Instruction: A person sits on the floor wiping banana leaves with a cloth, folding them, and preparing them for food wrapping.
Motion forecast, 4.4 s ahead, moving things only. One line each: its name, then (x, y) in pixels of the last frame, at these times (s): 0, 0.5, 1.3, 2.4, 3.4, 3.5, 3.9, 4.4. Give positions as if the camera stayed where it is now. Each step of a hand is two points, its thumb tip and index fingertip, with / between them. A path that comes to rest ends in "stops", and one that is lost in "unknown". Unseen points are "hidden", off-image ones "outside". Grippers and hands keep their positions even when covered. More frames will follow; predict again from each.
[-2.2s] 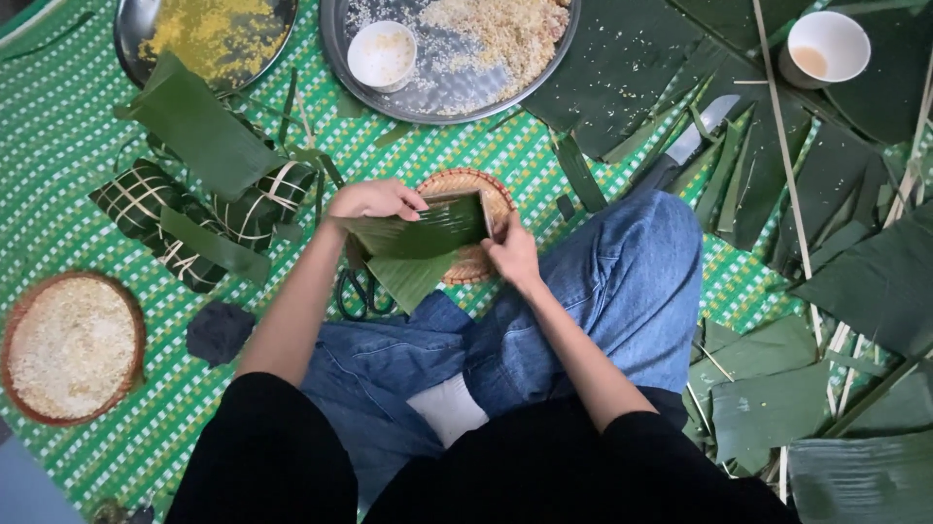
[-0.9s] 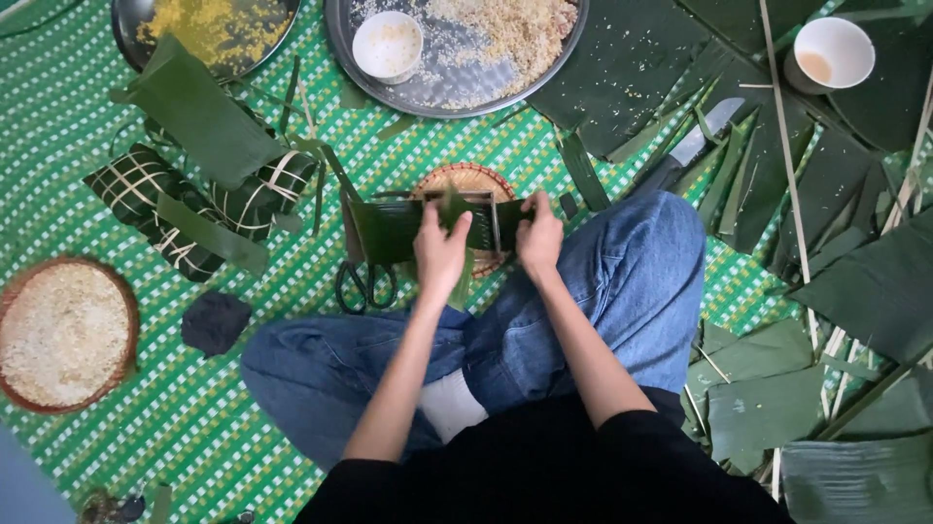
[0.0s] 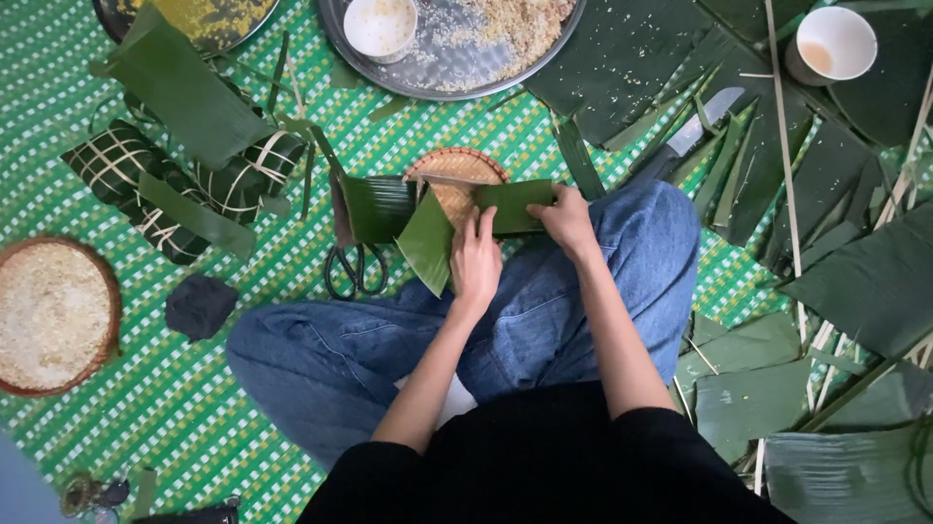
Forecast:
folded banana leaf strip: (515, 205) (521, 207) (523, 209) (521, 204) (528, 191) (527, 192) (506, 195) (506, 204)
folded banana leaf strip: (427, 242) (409, 233) (392, 222) (376, 215) (384, 224) stops
left hand: (490, 246)/(493, 207) (475, 238)/(471, 208) (385, 216)/(358, 216) (344, 209)/(344, 221) (361, 224)/(344, 249) (363, 223)/(347, 247) (388, 223)/(381, 215) (393, 235)/(382, 214)
right hand: (530, 209)/(540, 193) (541, 210)/(561, 188) (542, 207)/(562, 185) (537, 203)/(549, 187) (553, 179)/(562, 164) (551, 183)/(561, 168) (520, 192)/(513, 187) (470, 210)/(520, 186)

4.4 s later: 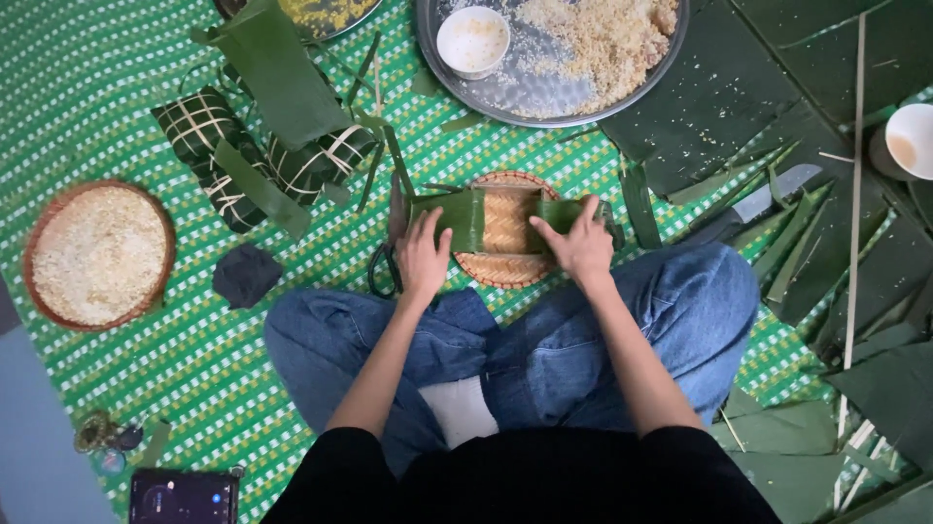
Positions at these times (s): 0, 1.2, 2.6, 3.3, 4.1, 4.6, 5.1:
black-handled scissors: (391, 245) (406, 247) (424, 222) stops
black-handled kitchen knife: (746, 210) (746, 210) (746, 210) (746, 210) (746, 210) (760, 185) (646, 182)
folded banana leaf strip: (569, 221) (581, 218) (579, 220) (584, 218) (613, 210) (597, 209) (580, 205)
left hand: (449, 230)/(442, 208) (426, 269)/(390, 255) (390, 231)/(374, 222) (323, 232)/(308, 217) (578, 229)/(593, 213) (578, 240)/(587, 220) (575, 243)/(583, 223)
right hand: (532, 220)/(585, 206) (477, 235)/(550, 210) (546, 225)/(574, 225) (579, 226)/(599, 233) (607, 248)/(628, 217) (695, 205)/(723, 194) (597, 203)/(619, 191)

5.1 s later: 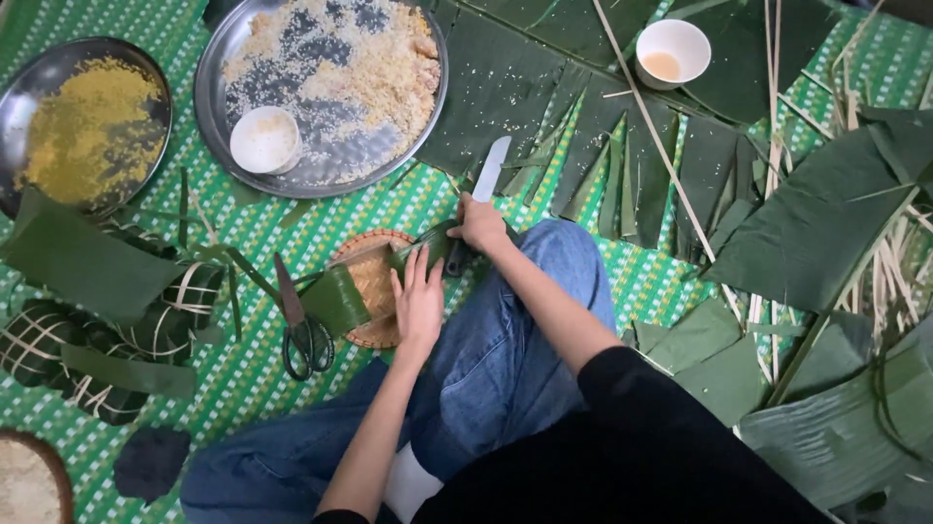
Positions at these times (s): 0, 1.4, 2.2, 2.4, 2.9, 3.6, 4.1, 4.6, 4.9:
black-handled kitchen knife: (478, 201) (514, 212) stops
long ribbed banana leaf: (838, 429) (838, 429) (870, 450) (932, 479) (930, 455) outside (706, 304) (532, 285) (488, 308)
folded banana leaf strip: (426, 250) (451, 273) stops
rectangular banana leaf piece: (722, 381) (742, 397) outside outside outside hidden hidden hidden hidden
narrow torn banana leaf strip: hidden hidden hidden (879, 445) (886, 412) outside outside outside (809, 523)
left hand: (441, 283)/(439, 263) (715, 365)/(709, 373) (681, 336)/(691, 347) (720, 370)/(719, 362) (792, 387)/(761, 368) (816, 467)/(785, 452) (602, 314)/(584, 286) (486, 282)/(457, 268) (455, 285)/(440, 273)
right hand: (450, 236)/(462, 217) (697, 417)/(708, 423) (895, 464)/(917, 481) (917, 485)/outside outside outside (734, 388)/(741, 347) (852, 387)/(871, 382) (930, 520)/outside

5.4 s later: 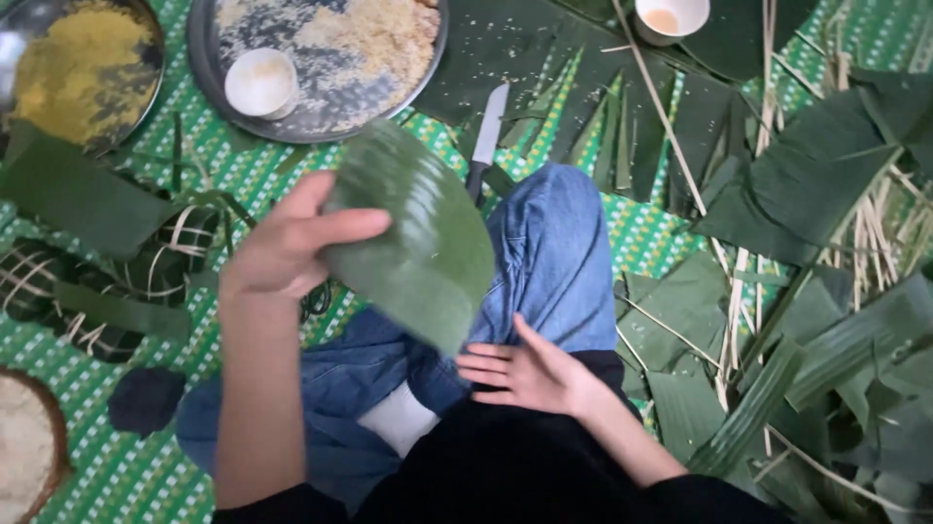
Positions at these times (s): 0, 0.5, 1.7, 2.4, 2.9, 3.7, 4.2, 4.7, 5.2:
dark gray cloth: (144, 400) (144, 400) (112, 237) (366, 191) (352, 199) (411, 198) (458, 190) (336, 274) (394, 249)
long ribbed banana leaf: (413, 233) (309, 246) (333, 212) (277, 161) (292, 145) (323, 177) (344, 180) (462, 222) (451, 135)
left hand: (383, 216)/(403, 190) (229, 220)/(200, 208) (119, 286)/(25, 195) (370, 161)/(359, 144) (350, 182)/(338, 166) (368, 202)/(349, 168) (453, 229)/(457, 198) (402, 228)/(389, 150) (407, 159)/(416, 152)
right hand: (515, 312)/(465, 349) (454, 252)/(451, 249) (405, 209)/(376, 178) (429, 155)/(391, 160) (407, 141)/(391, 129) (462, 125)/(359, 113) (509, 118)/(388, 106) (551, 56)/(444, 145) (518, 128)/(471, 134)

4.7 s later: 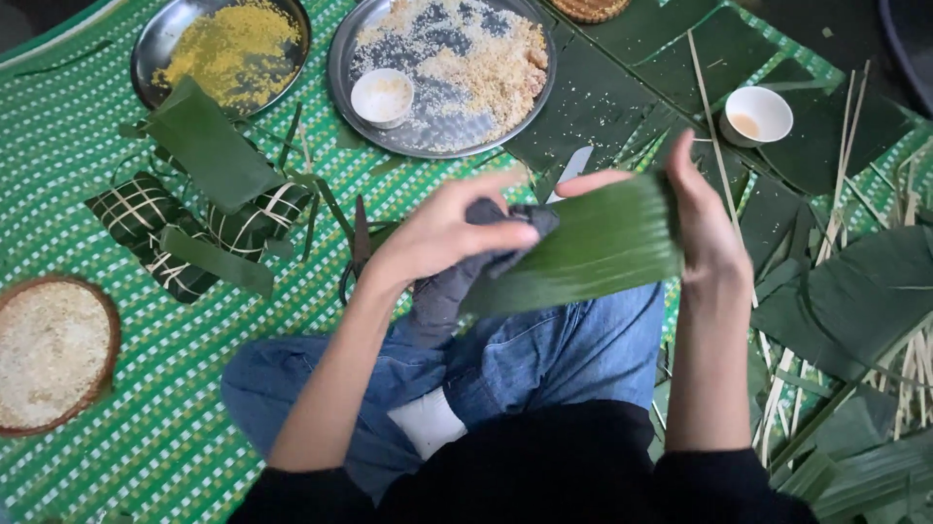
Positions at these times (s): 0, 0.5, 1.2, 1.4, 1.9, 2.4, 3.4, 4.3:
dark gray cloth: (466, 262) (510, 257) (580, 232) (554, 183) (581, 243) (578, 154) (562, 239) (581, 253)
long ribbed banana leaf: (583, 245) (574, 179) (581, 162) (576, 177) (593, 161) (568, 147) (581, 153) (562, 137)
left hand: (543, 233)/(529, 176) (549, 184)/(544, 185) (595, 243)/(603, 221) (587, 179)/(593, 166) (595, 260)/(607, 236) (590, 169)/(598, 150) (572, 258)/(591, 238) (620, 263)/(632, 255)
right hand: (697, 129)/(573, 183) (624, 189)/(575, 187) (657, 115)/(550, 122) (635, 151)/(578, 157) (660, 105)/(561, 113) (615, 149)/(554, 151) (635, 117)/(567, 91) (616, 117)/(546, 91)

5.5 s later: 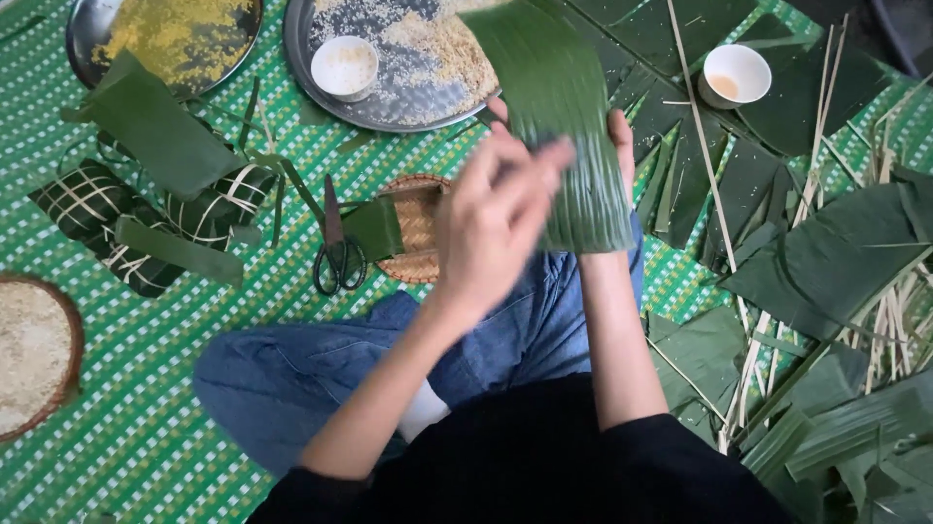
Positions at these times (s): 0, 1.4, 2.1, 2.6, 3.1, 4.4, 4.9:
dark gray cloth: (528, 160) (475, 266) (341, 266) (433, 259) (252, 229) (425, 277) (509, 156)
long ribbed banana leaf: (561, 124) (528, 171) (585, 178) (570, 214) (648, 262) (521, 226) (499, 212)
left hand: (549, 176)/(569, 149) (514, 237)/(510, 248) (333, 191)/(344, 149) (450, 202)/(462, 204) (217, 172)/(225, 147) (406, 178)/(420, 178) (521, 183)/(525, 135)
right hand: (613, 108)/(520, 78) (551, 183)/(546, 153) (635, 226)/(622, 195) (620, 253)/(598, 230) (694, 292)/(720, 261) (568, 156)/(523, 150) (546, 166)/(517, 164)

